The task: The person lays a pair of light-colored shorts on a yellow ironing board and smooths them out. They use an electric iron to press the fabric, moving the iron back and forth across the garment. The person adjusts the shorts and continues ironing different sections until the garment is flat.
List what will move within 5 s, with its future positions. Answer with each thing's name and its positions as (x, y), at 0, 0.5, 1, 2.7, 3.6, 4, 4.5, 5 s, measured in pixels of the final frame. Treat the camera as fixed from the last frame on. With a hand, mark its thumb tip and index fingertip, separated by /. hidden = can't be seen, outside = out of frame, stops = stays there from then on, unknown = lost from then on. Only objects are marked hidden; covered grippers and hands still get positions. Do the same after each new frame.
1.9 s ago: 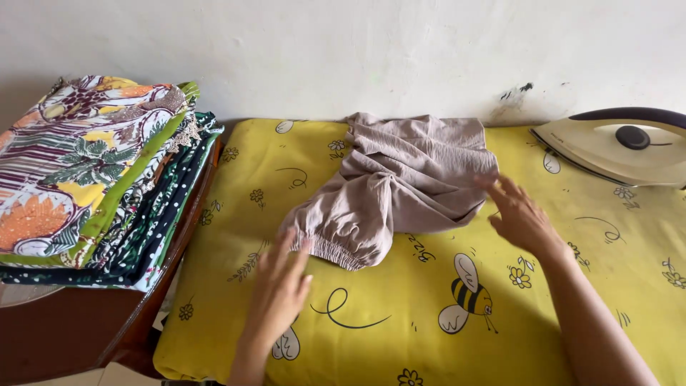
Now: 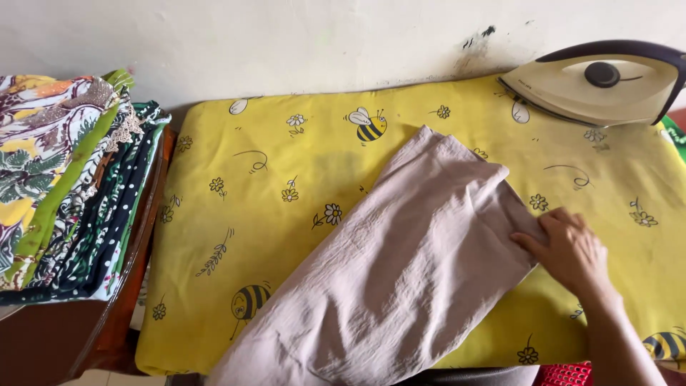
light mauve shorts: (391, 273) (418, 276) (430, 124) (440, 266) (425, 251) (422, 243) (428, 240) (427, 238)

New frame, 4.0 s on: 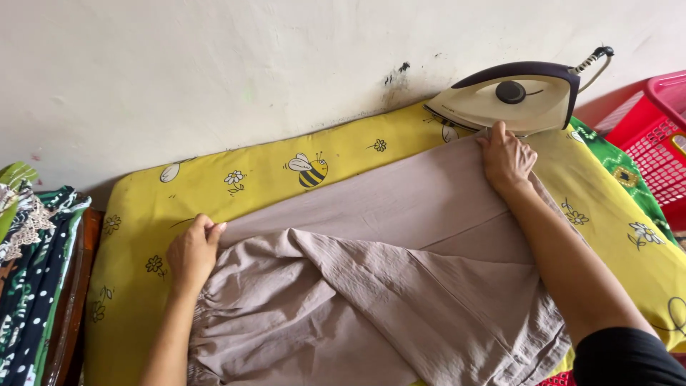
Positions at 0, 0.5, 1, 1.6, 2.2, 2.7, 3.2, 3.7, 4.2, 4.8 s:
light mauve shorts: (381, 273) (380, 276) (378, 274) (369, 268) (371, 266) (366, 278) (365, 285) (372, 286) (372, 297) (384, 267)
left hand: (222, 226)/(212, 232) (225, 353)/(215, 332) (239, 357)/(233, 333) (241, 356)/(239, 332) (237, 356)/(234, 333) (231, 371)/(224, 344) outside/(190, 370) (215, 353)/(210, 318) (212, 346)/(206, 319) (208, 264)/(205, 258)
right hand: (478, 140)/(497, 138) outside/(484, 347) (530, 162)/(530, 171) (498, 183)/(514, 184) (545, 160)/(570, 185) (585, 250)/(608, 273) (588, 241)/(594, 225) (594, 250)/(602, 271) (308, 356)/(309, 342) (336, 211)/(347, 206)

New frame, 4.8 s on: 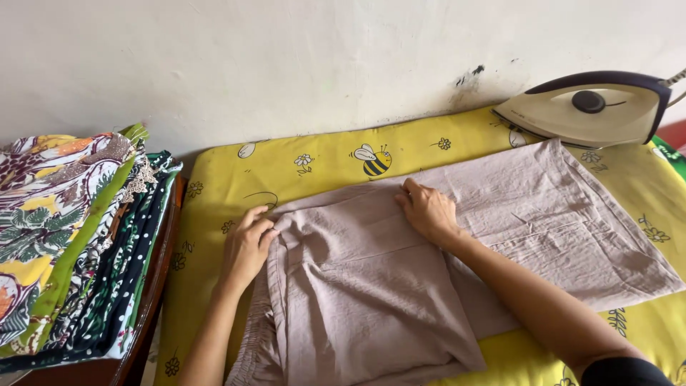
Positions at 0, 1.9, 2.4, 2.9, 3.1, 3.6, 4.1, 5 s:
light mauve shorts: (439, 257) (424, 275) (428, 276) (421, 267) (414, 260) (401, 260) (391, 255) (406, 254)
left hand: (274, 233)/(272, 227) outside/(213, 376) (281, 212)/(273, 191) (290, 209)/(287, 211) (291, 207)/(290, 196) (534, 143)/(521, 149) (546, 143)/(534, 150) (587, 257)/(571, 235)
right hand: (397, 199)/(406, 196) (649, 256)/(672, 269) (529, 157)/(532, 161) (543, 133)/(560, 134) (563, 139)/(579, 140) (661, 260)/(666, 262) (658, 275)/(659, 275) (637, 265)/(644, 258)

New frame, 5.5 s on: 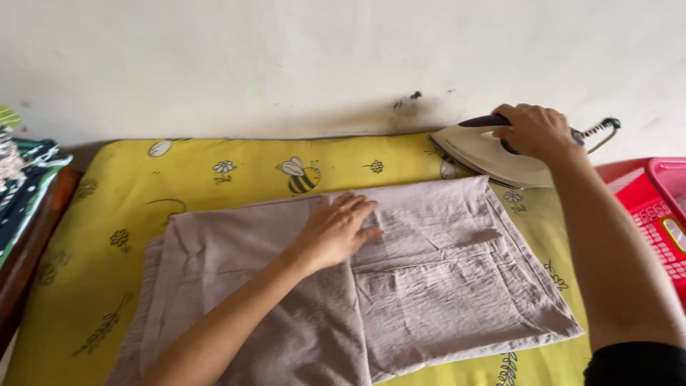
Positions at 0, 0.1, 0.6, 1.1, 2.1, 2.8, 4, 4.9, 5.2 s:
cream and purple electric iron: (506, 153) (505, 157) (413, 294) (420, 278) (483, 248) (505, 246) (463, 302) (449, 350) (543, 329)
left hand: (379, 232)/(376, 206) (362, 226)/(353, 197) (359, 224)/(343, 196) (361, 218)/(345, 192) (430, 212)/(414, 181) (431, 214)/(415, 183) outside outside outside
right hand: (496, 130)/(497, 117) (497, 132)/(501, 120) (401, 255)/(386, 225) (395, 236)/(391, 211) (472, 203)/(470, 182) (494, 198)/(496, 181) (425, 309)/(454, 282) (406, 382)/(436, 351) (499, 310)/(548, 312)

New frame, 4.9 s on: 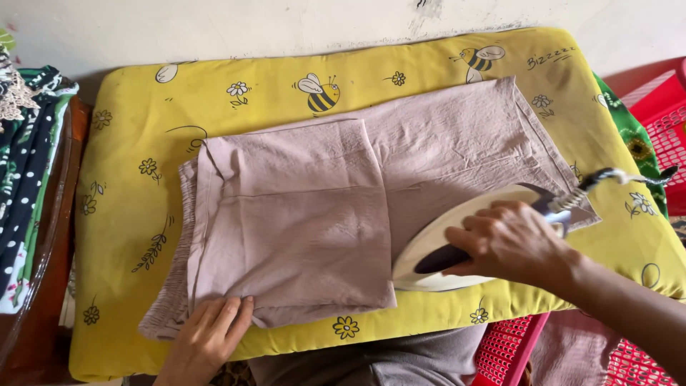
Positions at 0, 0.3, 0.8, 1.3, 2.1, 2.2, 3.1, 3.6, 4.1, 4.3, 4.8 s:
light mauve shorts: (364, 204) (364, 204) (364, 204) (364, 204) (387, 205) (385, 206) (384, 210) (383, 211) (383, 211) (385, 210) (379, 211)
cream and purple electric iron: (477, 241) (566, 218) (426, 154) (556, 117) (366, 126) (349, 121) (297, 135) (279, 138) (271, 140) (263, 141) (404, 156)
left hand: (227, 311)/(247, 300) (249, 330)/(256, 302) (357, 143)/(344, 113) (360, 153)/(342, 117) (357, 203)/(356, 209) (364, 204)/(362, 205) (204, 160)/(197, 163) (198, 166)/(190, 159) (191, 167)/(176, 147) stops
right hand: (441, 267)/(467, 241) (527, 201)/(574, 200) (397, 131)/(426, 117) (537, 75)/(593, 93) (331, 126)/(356, 108) (315, 117)/(337, 97) (264, 144)/(280, 117) (246, 157)/(265, 125) (234, 151)/(253, 124) (229, 144)/(248, 120) (372, 161)/(386, 134)

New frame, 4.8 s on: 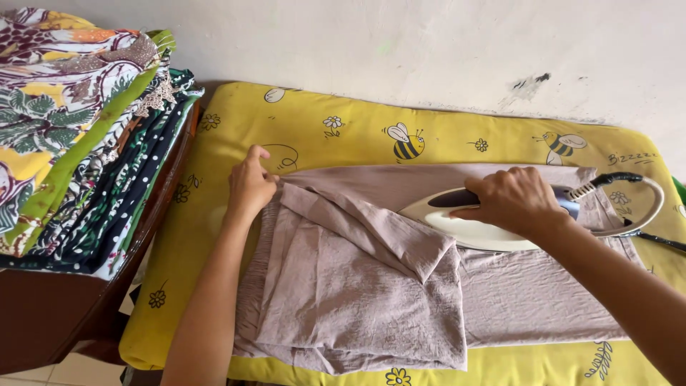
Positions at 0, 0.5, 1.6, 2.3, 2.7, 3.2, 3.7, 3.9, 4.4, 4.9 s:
light mauve shorts: (434, 263) (439, 261) (432, 264) (420, 262) (425, 258) (445, 258) (448, 254) (445, 252) (439, 255) (433, 256)
cream and purple electric iron: (488, 218) (356, 166) (639, 267) (548, 249) (553, 272) (430, 312) (400, 323) (416, 325) (435, 338) (425, 350)
left hand: (274, 178)/(267, 160) (272, 178)/(265, 161) (270, 183)/(265, 165) (497, 385)/(475, 336) (435, 320)/(447, 321) (447, 241)/(461, 212) (256, 359)/(252, 376) (264, 355)/(262, 361) (255, 352)/(253, 363) (236, 351)/(207, 335)
right hand: (455, 215)/(472, 193) (324, 166)/(348, 144) (609, 220)/(660, 233) (511, 240)/(545, 225) (514, 271)/(537, 248) (408, 331)/(415, 298) (366, 354)/(387, 319) (374, 344)/(404, 318) (437, 331)/(371, 333) (428, 337)/(356, 334)

